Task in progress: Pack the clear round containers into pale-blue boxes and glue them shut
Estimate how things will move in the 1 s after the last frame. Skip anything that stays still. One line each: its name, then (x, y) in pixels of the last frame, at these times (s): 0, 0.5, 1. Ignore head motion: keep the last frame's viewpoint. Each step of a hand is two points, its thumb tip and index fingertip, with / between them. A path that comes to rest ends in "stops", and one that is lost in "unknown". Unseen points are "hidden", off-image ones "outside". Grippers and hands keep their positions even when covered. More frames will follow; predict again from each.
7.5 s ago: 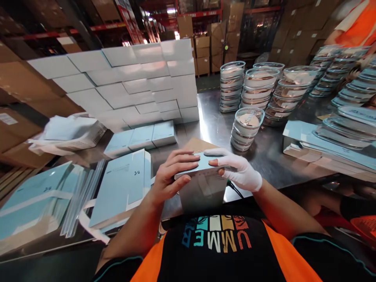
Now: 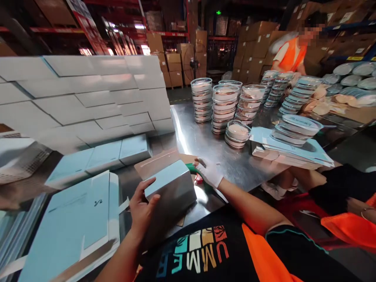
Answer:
left hand: (159, 193)/(154, 181) (160, 198)/(149, 186) (163, 204)/(165, 189)
right hand: (193, 163)/(193, 163) (179, 180)/(178, 164) (183, 190)/(173, 186)

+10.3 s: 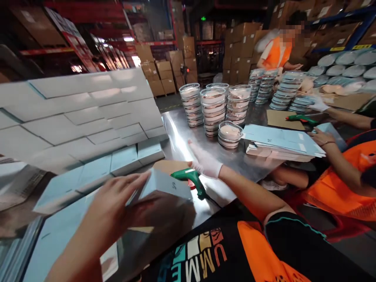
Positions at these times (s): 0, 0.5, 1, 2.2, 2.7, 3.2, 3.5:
pale-blue box: (163, 200) (188, 145) (213, 139) (210, 147) (171, 184) (167, 189) (160, 194)
clear round container: (230, 132) (233, 136) (237, 141) hidden (198, 171) hidden hidden
left hand: (150, 203)/(148, 174) (184, 165)/(187, 163) (201, 155)/(208, 154) (194, 168)/(197, 161) (166, 199)/(152, 183) (165, 211)/(149, 194) (148, 205)/(150, 194)

